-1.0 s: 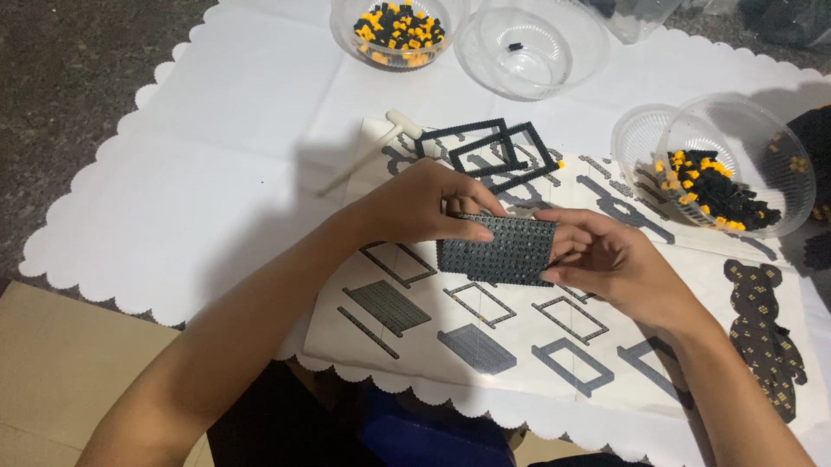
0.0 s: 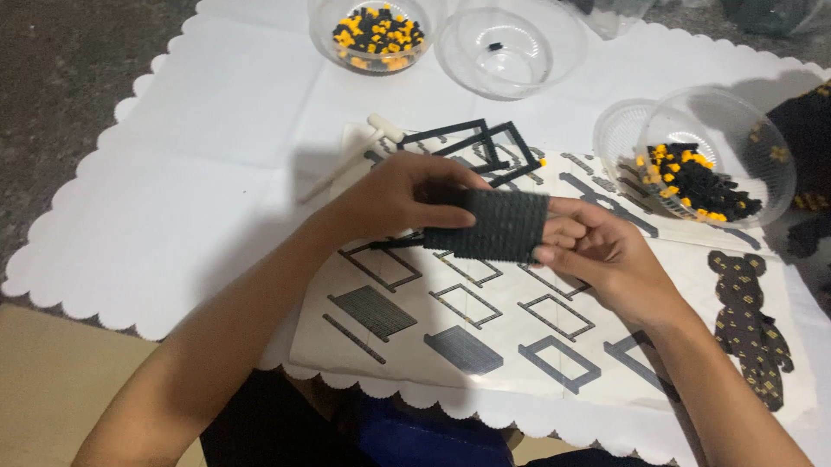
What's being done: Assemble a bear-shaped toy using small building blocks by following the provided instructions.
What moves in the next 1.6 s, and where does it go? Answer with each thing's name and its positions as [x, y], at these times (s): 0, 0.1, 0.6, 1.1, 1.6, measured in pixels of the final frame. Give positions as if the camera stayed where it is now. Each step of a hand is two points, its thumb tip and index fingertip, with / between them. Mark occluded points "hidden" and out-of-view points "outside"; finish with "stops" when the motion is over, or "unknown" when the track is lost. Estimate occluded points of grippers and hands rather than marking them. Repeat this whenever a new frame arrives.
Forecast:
black studded block plate: [484, 224] [482, 208] [475, 187] stops
left hand: [471, 222]/[488, 192] [466, 204]/[483, 175] [460, 183]/[475, 155] stops
right hand: [547, 259]/[538, 207] [577, 220]/[567, 195] [663, 205]/[676, 158] [663, 203]/[683, 151] [669, 183]/[681, 159]

